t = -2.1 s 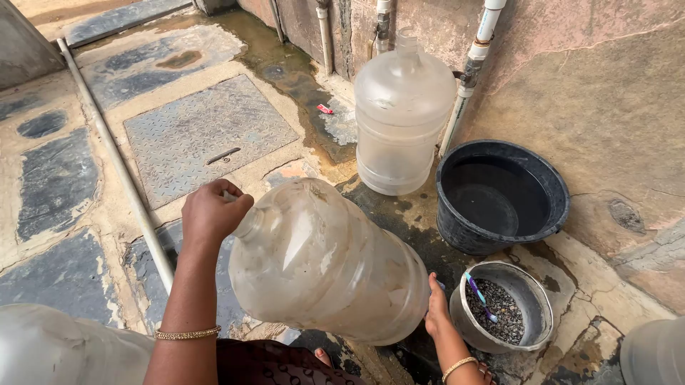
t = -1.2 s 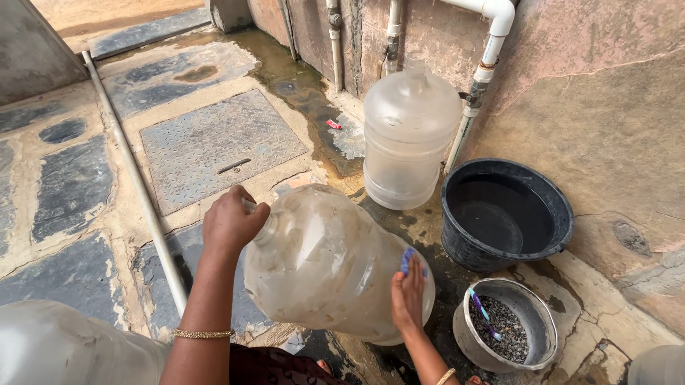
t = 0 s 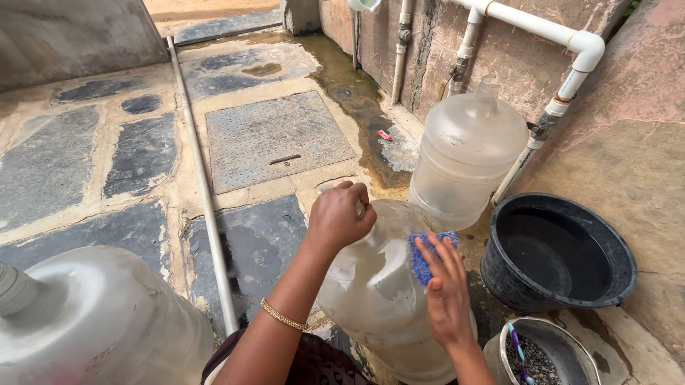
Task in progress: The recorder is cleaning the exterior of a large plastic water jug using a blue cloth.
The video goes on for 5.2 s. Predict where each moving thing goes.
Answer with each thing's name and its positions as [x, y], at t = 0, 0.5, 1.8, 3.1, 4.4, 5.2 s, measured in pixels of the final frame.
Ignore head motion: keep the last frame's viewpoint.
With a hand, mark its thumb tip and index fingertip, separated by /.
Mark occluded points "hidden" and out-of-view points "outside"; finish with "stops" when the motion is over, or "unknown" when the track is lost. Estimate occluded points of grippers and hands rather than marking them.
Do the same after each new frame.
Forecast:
large dented clear plastic water jug: [394, 287] [405, 280] [394, 276] [392, 270] [387, 269] [391, 275]
blue scrubbing cloth: [430, 255] [409, 246] [473, 295] [458, 322] [485, 320] [443, 287]
left hand: [367, 208]/[361, 205] [370, 203]/[363, 202] [350, 197]/[344, 196] [326, 199]/[321, 195] [311, 198]/[310, 195] [316, 206]/[316, 203]
right hand: [422, 288]/[412, 245] [379, 272]/[395, 233] [465, 302]/[469, 281] [449, 334]/[466, 314] [480, 327]/[488, 315] [418, 322]/[444, 284]

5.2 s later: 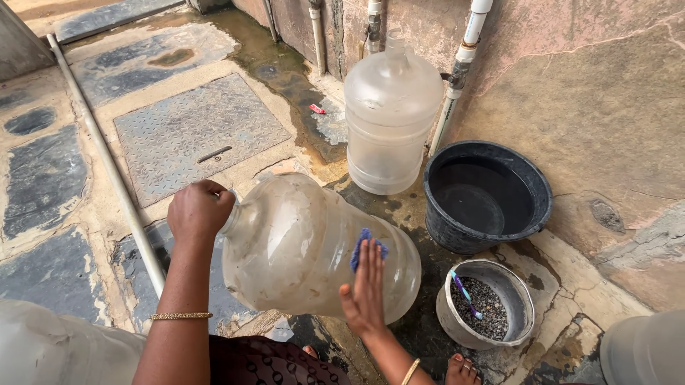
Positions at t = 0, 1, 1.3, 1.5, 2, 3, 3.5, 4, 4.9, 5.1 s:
large dented clear plastic water jug: [318, 249] [317, 246] [314, 245] [315, 248] [313, 250] [315, 243] [310, 249] [296, 253] [307, 253] [302, 252]
blue scrubbing cloth: [366, 249] [358, 266] [412, 261] [412, 297] [416, 260] [313, 287] [280, 282] [268, 225] [251, 273] [301, 285]
left hand: [222, 199]/[223, 196] [224, 200]/[221, 200] [220, 198]/[218, 198] [222, 199]/[219, 199] [236, 196]/[212, 194] [247, 197]/[233, 193] [258, 196]/[247, 191] [247, 197]/[237, 196] stops
right hand: [344, 289]/[369, 246] [334, 308]/[366, 266] [399, 273]/[419, 259] [426, 278]/[423, 277] [417, 260]/[417, 259] [302, 309]/[314, 281] [271, 318]/[256, 290] [259, 252]/[256, 223] [253, 298]/[242, 280] [302, 311]/[289, 296]

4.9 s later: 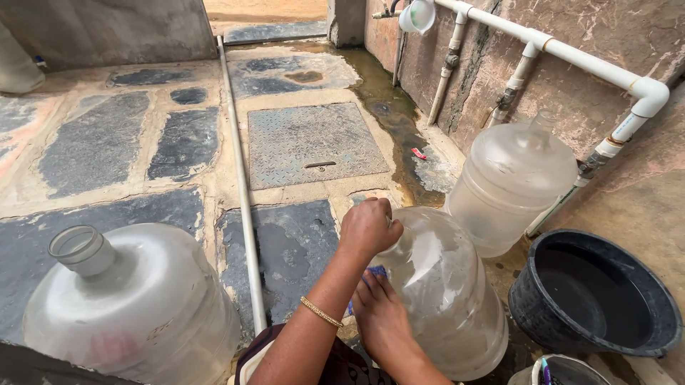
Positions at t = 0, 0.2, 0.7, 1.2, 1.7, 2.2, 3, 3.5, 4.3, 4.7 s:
blue scrubbing cloth: [367, 286] [416, 317] [411, 316] [475, 304] [496, 326] [501, 336] [494, 314] outside [514, 348] [486, 319]
left hand: [396, 224]/[386, 218] [393, 221]/[383, 215] [394, 220]/[384, 215] [392, 220]/[383, 215] [390, 221]/[381, 215] [390, 221]/[381, 215] [380, 222]/[372, 214] [377, 216]/[361, 210] [381, 229]/[358, 214] [386, 227]/[360, 214]
right hand: [363, 310]/[356, 289] [411, 342]/[402, 322] [409, 338]/[399, 317] [469, 304]/[475, 288] [491, 324]/[492, 318] [490, 344]/[507, 322] [480, 323]/[497, 309] [517, 349]/[494, 352] [506, 349]/[514, 341] [471, 337]/[489, 314]

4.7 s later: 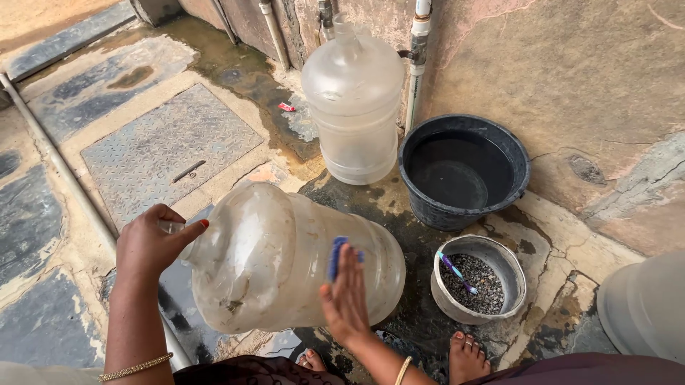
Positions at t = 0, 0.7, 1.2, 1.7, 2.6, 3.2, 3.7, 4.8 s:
large dented clear plastic water jug: [294, 260] [307, 248] [294, 264] [294, 261] [295, 267] [300, 266] [302, 262] [300, 269]
blue scrubbing cloth: [342, 257] [401, 236] [341, 263] [336, 255] [376, 261] [351, 263] [344, 271] [274, 296]
left hand: [207, 228]/[178, 228] [217, 226]/[194, 230] [198, 232]/[173, 234] [203, 229]/[179, 235] [211, 230]/[190, 229] [215, 228]/[195, 224] [218, 221]/[200, 216] [224, 223]/[209, 221]
right hand: [327, 285]/[351, 247] [387, 248]/[405, 230] [326, 296]/[351, 255] [318, 287]/[341, 245] [370, 264]/[388, 258] [325, 296]/[358, 258] [320, 327]/[347, 269] [260, 362]/[265, 301]

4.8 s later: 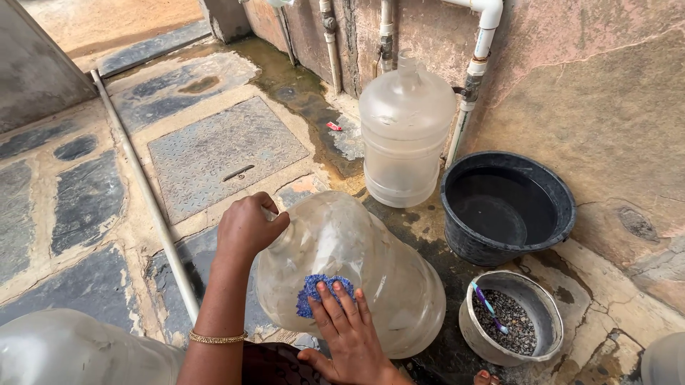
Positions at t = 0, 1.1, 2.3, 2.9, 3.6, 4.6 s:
large dented clear plastic water jug: [347, 275] [332, 275] [344, 259] stops
blue scrubbing cloth: [323, 294] [335, 223] [297, 299] [357, 271] [388, 249] [433, 270]
left hand: [286, 220]/[272, 216] [292, 220]/[276, 213] [284, 219]/[272, 214] [302, 211]/[272, 202] [295, 214]/[275, 203] [278, 214]/[260, 207]
right hand: [302, 354]/[314, 298] [320, 247]/[329, 217] [290, 349]/[291, 302] [330, 311]/[349, 275] [364, 302]/[393, 251] [406, 280]/[427, 266]

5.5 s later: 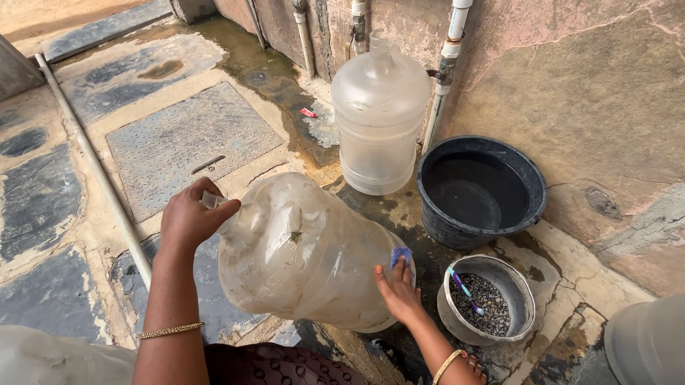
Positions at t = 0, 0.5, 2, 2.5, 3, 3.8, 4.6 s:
blue scrubbing cloth: [401, 260] [411, 259] [403, 265] [419, 264] [425, 281] [410, 238] [331, 267]
left hand: [237, 208]/[218, 202] [233, 212]/[213, 205] [236, 217]/[212, 213] [234, 218]/[209, 212] [231, 217]/[206, 213] [232, 215]/[205, 208] [241, 210]/[213, 200]
right hand: [378, 269]/[405, 258] [389, 259]/[410, 254] [388, 273]/[407, 265] [417, 267]/[424, 258] [430, 274]/[428, 276] [413, 241]/[407, 247] [318, 302]/[338, 253]

